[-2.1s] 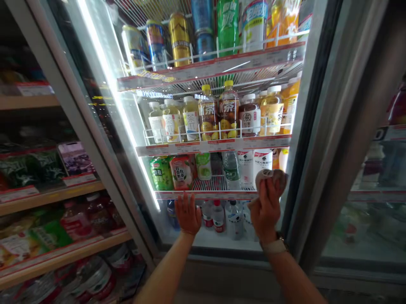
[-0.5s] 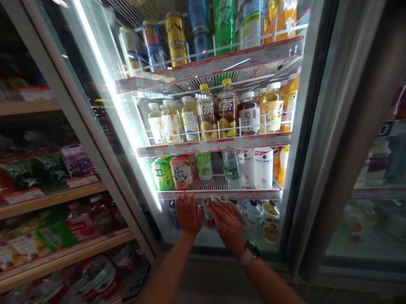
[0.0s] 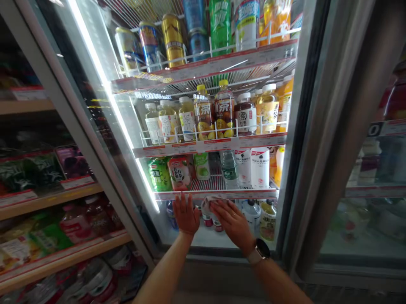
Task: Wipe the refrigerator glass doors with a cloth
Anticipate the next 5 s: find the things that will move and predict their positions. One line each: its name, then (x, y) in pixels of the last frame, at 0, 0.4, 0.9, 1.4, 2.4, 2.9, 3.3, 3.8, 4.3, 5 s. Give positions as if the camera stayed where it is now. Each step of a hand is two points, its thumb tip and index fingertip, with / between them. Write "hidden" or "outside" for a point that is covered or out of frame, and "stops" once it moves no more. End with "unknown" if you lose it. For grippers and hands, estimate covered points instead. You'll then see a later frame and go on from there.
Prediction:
grey-white wiping cloth: (218, 206) (273, 178) (215, 215) (237, 188) (214, 221) (279, 175) (252, 186) (220, 226) (245, 184) (217, 213)
right hand: (221, 217)/(209, 209) (265, 195)/(267, 177) (217, 226)/(202, 218) (240, 203)/(229, 191) (213, 231)/(201, 227) (266, 193)/(269, 175) (246, 202)/(242, 188) (212, 239)/(204, 233) (245, 197)/(237, 184) (217, 224)/(203, 215)

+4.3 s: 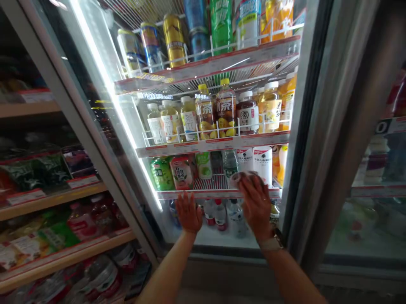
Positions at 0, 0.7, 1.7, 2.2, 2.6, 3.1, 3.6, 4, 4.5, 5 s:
grey-white wiping cloth: (247, 182) (220, 212) (274, 178) (220, 217) (228, 193) (239, 189) (213, 212) (247, 183) (236, 196) (218, 217)
right hand: (248, 196)/(239, 182) (220, 222)/(205, 213) (265, 193)/(267, 176) (219, 228)/(203, 222) (233, 207)/(220, 196) (235, 204)/(229, 189) (215, 227)/(201, 220) (250, 199)/(241, 185) (233, 208)/(225, 195) (214, 229)/(204, 224)

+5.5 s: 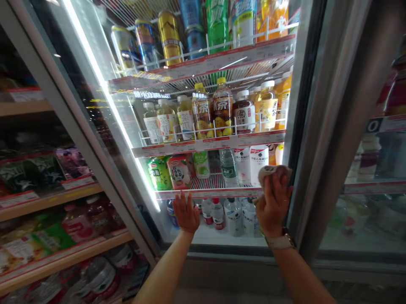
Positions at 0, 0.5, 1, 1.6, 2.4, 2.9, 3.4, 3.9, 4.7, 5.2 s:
grey-white wiping cloth: (274, 177) (236, 194) (214, 215) (284, 174) (216, 216) (249, 181) (228, 194) (214, 217) (240, 188) (213, 215)
right hand: (267, 194)/(268, 178) (232, 207)/(225, 195) (214, 228)/(204, 223) (275, 192)/(280, 173) (215, 226)/(198, 221) (249, 198)/(243, 184) (223, 206)/(215, 193) (215, 228)/(200, 223) (236, 204)/(231, 192) (213, 227)/(200, 223)

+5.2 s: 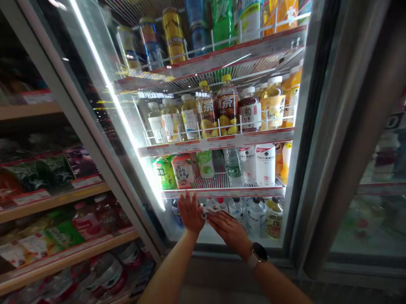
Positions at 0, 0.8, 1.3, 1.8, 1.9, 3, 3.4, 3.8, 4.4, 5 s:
grey-white wiping cloth: (218, 215) (245, 191) (215, 212) (240, 188) (263, 178) (221, 207) (272, 181) (233, 202) (220, 210) (251, 184)
right hand: (218, 227)/(205, 222) (241, 206)/(235, 192) (218, 227)/(201, 218) (243, 203)/(233, 192) (255, 198)/(252, 184) (225, 219)/(212, 213) (265, 198)/(265, 184) (231, 213)/(221, 202) (223, 223)/(211, 217) (248, 202)/(245, 187)

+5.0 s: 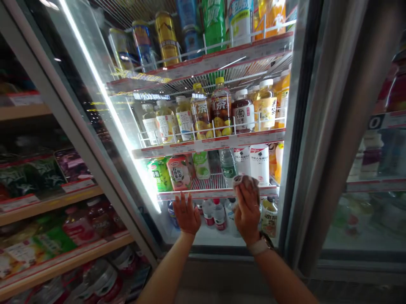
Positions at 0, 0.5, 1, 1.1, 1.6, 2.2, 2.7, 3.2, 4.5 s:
grey-white wiping cloth: (246, 185) (215, 216) (230, 194) (249, 183) (248, 185) (220, 219) (242, 191) (230, 202) (228, 201)
right hand: (243, 202)/(239, 188) (216, 229)/(199, 222) (235, 207)/(223, 197) (249, 199)/(242, 186) (244, 202)/(240, 188) (222, 230)/(206, 223) (247, 205)/(236, 191) (227, 213)/(216, 200) (226, 211)/(216, 199)

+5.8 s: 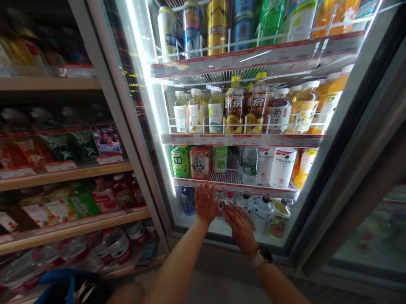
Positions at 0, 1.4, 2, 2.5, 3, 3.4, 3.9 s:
grey-white wiping cloth: (234, 211) (187, 143) (192, 177) (195, 153) (188, 130) (198, 167) (186, 100)
left hand: (215, 197)/(213, 186) (182, 172)/(176, 153) (184, 175)/(178, 153) (181, 175)/(175, 154) (180, 176)/(172, 155) (179, 176)/(171, 155) (178, 177)/(169, 156)
right hand: (236, 222)/(223, 210) (195, 162)/(179, 147) (200, 191)/(182, 183) (196, 168)/(175, 155) (198, 145)/(173, 133) (196, 178)/(174, 172) (197, 125)/(172, 101)

